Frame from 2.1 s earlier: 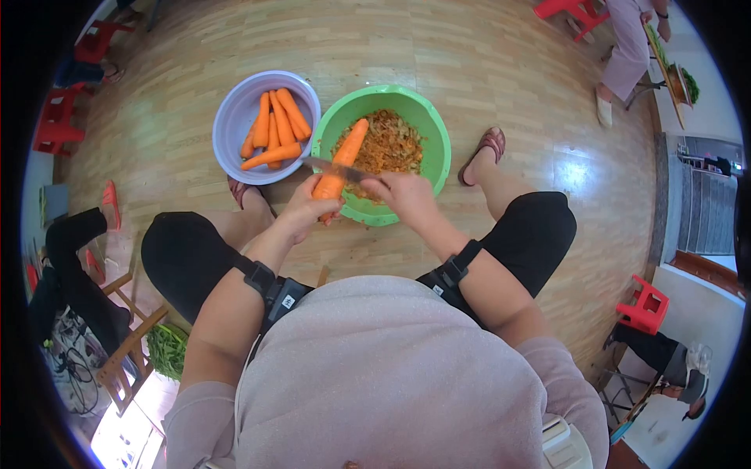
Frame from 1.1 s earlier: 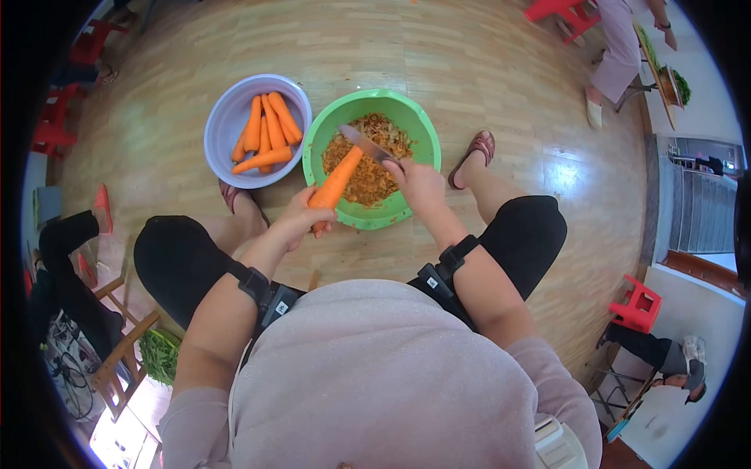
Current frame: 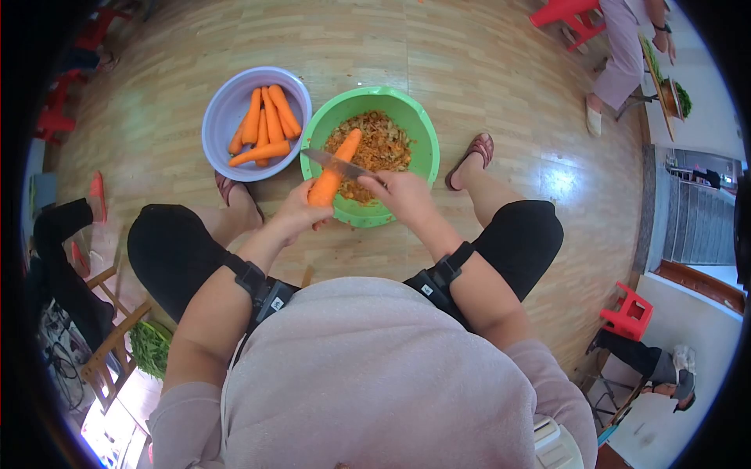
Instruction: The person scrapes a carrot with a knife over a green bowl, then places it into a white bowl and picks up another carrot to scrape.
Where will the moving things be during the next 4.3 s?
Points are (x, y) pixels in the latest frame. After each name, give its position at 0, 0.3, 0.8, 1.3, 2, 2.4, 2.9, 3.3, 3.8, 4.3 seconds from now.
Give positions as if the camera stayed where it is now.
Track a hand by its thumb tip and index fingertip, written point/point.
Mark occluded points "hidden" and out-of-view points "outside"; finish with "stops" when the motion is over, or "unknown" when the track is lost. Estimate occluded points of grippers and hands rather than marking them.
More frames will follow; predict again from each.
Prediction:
steel kitchen knife: (345, 168) (353, 165) (341, 176) (358, 162) (387, 147) (389, 141) (353, 160) (354, 158) (375, 145) (386, 143)
right hand: (362, 183)/(374, 186) (367, 177)/(377, 183) (356, 188)/(368, 189) (370, 175)/(384, 181) (399, 163)/(413, 173) (400, 159)/(411, 167) (367, 174)/(376, 180) (370, 172)/(382, 179) (385, 162)/(397, 169) (394, 158)/(405, 170)

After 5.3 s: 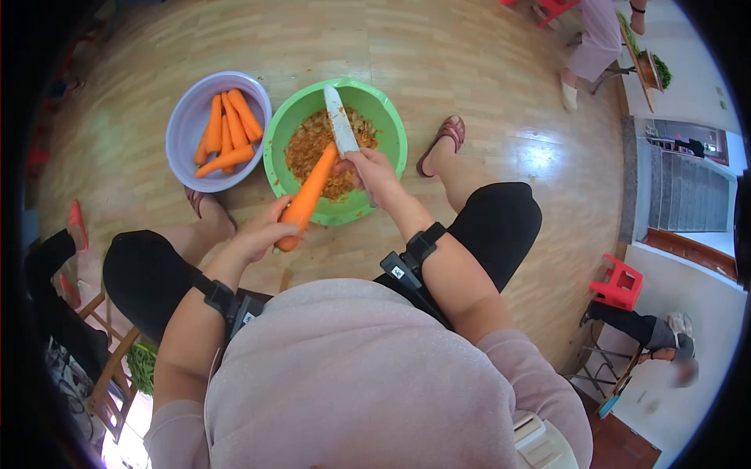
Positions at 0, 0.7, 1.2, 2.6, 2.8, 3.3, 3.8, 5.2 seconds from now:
large orange carrot: (310, 193) (305, 184) (303, 185) (304, 181) (301, 183) (299, 179) (291, 172) (291, 174)
steel kitchen knife: (345, 136) (344, 137) (340, 140) (352, 131) (337, 128) (347, 126) (305, 163) (299, 180)
left hand: (300, 229)/(305, 202) (296, 224)/(295, 193) (291, 222)/(287, 187) (293, 213)/(301, 196) (293, 209)/(303, 194) (302, 218)/(301, 189) (297, 204)/(293, 180) (294, 210)/(290, 183)
right hand: (350, 151)/(341, 160) (353, 147)/(364, 159) (350, 151)/(361, 161) (364, 142)/(373, 156) (352, 142)/(359, 155) (360, 141)/(370, 152) (322, 174)/(335, 180) (315, 190)/(332, 193)

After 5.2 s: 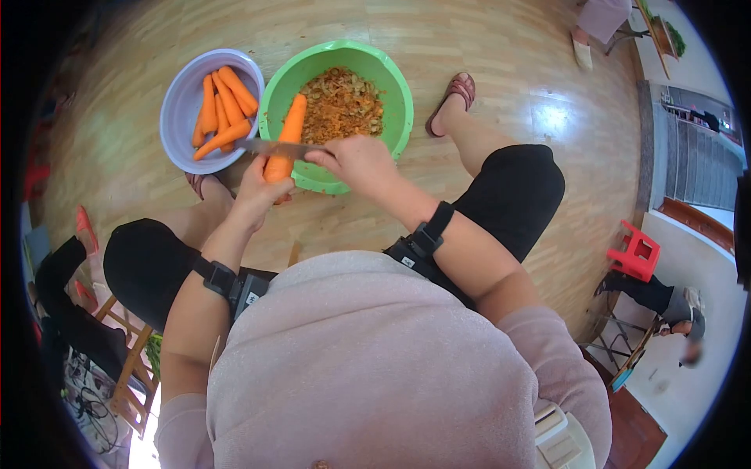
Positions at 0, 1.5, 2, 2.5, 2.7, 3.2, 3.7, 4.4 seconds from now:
large orange carrot: (285, 144) (298, 147) (303, 150) (300, 151) (299, 151) (290, 143) (290, 139) (295, 144)
steel kitchen knife: (293, 150) (334, 103) (350, 97) (346, 105) (350, 98) (285, 152) (288, 142) (293, 140)
left hand: (291, 182)/(286, 154) (296, 183)/(295, 153) (299, 189)/(297, 156) (294, 191)/(290, 156) (292, 186)/(293, 156) (281, 167)/(291, 155) (280, 166)/(290, 152) (290, 173)/(294, 156)
right hand: (310, 158)/(331, 160) (344, 115)/(363, 125) (358, 109)/(374, 119) (356, 116)/(372, 126) (360, 111)/(376, 121) (302, 163)/(324, 167) (308, 154)/(329, 156) (312, 147)/(333, 147)

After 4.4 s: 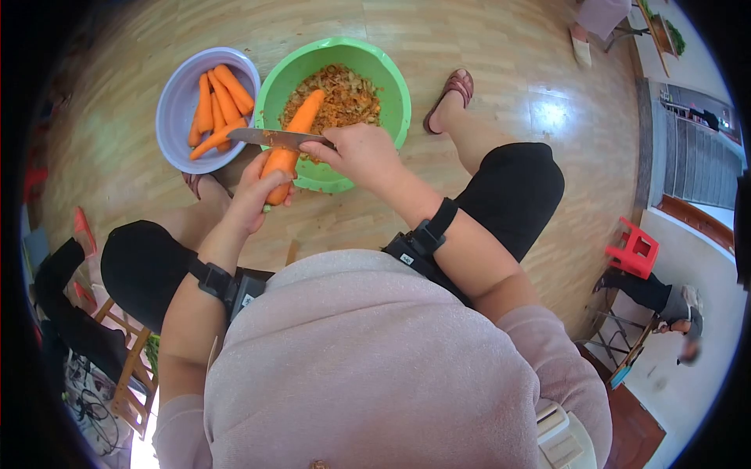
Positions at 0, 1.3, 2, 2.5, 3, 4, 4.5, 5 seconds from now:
steel kitchen knife: (289, 140) (336, 97) (346, 94) (287, 145) (314, 115) (303, 125) (324, 112) (311, 114)
left hand: (286, 173)/(290, 155) (287, 179)/(294, 162) (287, 173)/(290, 159) (283, 165)/(283, 151) (282, 169)/(282, 151) (288, 174)/(285, 152) (300, 181)/(297, 156) (290, 172)/(294, 159)
right hand: (308, 146)/(329, 146) (345, 112)/(363, 118) (357, 109)/(371, 120) (307, 154)/(323, 152) (324, 132)/(338, 133) (319, 137)/(337, 140) (340, 124)/(357, 127) (327, 135)/(338, 134)

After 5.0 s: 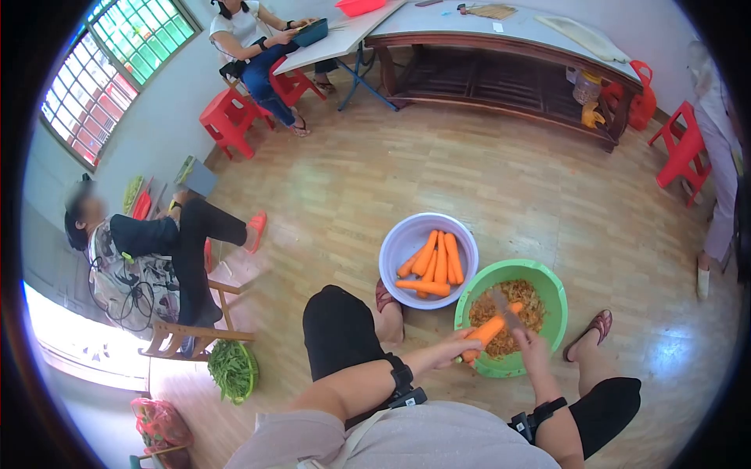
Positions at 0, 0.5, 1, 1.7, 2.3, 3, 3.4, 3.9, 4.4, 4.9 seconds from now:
steel kitchen knife: (509, 315) (499, 325) (531, 311) (492, 329) (499, 325) (498, 325) (521, 318) (523, 318) stops
left hand: (483, 346)/(485, 339) (483, 345)/(485, 340) (476, 343)/(479, 331) (480, 348)/(482, 331) (474, 342)/(480, 327) (476, 345)/(482, 329) (471, 350)/(478, 331) (467, 356)/(474, 330) (460, 354)/(474, 327) (456, 351)/(477, 327)
right hand: (513, 335)/(517, 336) (510, 337)/(514, 338) (535, 328)/(539, 333) (503, 341)/(507, 345) (508, 337)/(516, 343) (507, 338)/(516, 345) (526, 331)/(531, 342) stops

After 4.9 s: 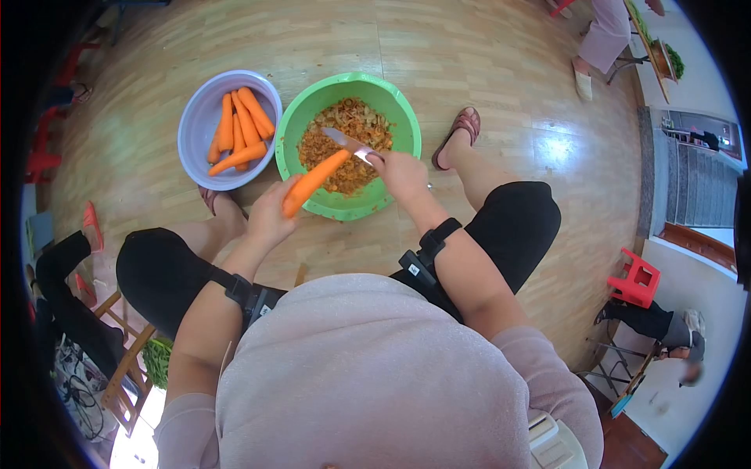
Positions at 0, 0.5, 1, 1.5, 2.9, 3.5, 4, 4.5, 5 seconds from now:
steel kitchen knife: (357, 148) (361, 157) (357, 142) (363, 148) (362, 139) (358, 136) (348, 142) (359, 123) (363, 129)
left hand: (288, 215)/(297, 176) (281, 216)/(301, 176) (300, 223)/(300, 181) (295, 216)/(297, 176) (299, 208)/(306, 187) (298, 211)/(309, 187) (305, 208)/(304, 184) (303, 206)/(307, 185) (292, 199)/(307, 186)
right hand: (367, 157)/(384, 167) (368, 163)/(386, 173) (367, 155)/(380, 164) (373, 157)/(387, 166) (372, 149)/(386, 161) (370, 150)/(382, 160) (355, 157)/(359, 174) (370, 138)/(378, 148) (372, 142)/(384, 154)

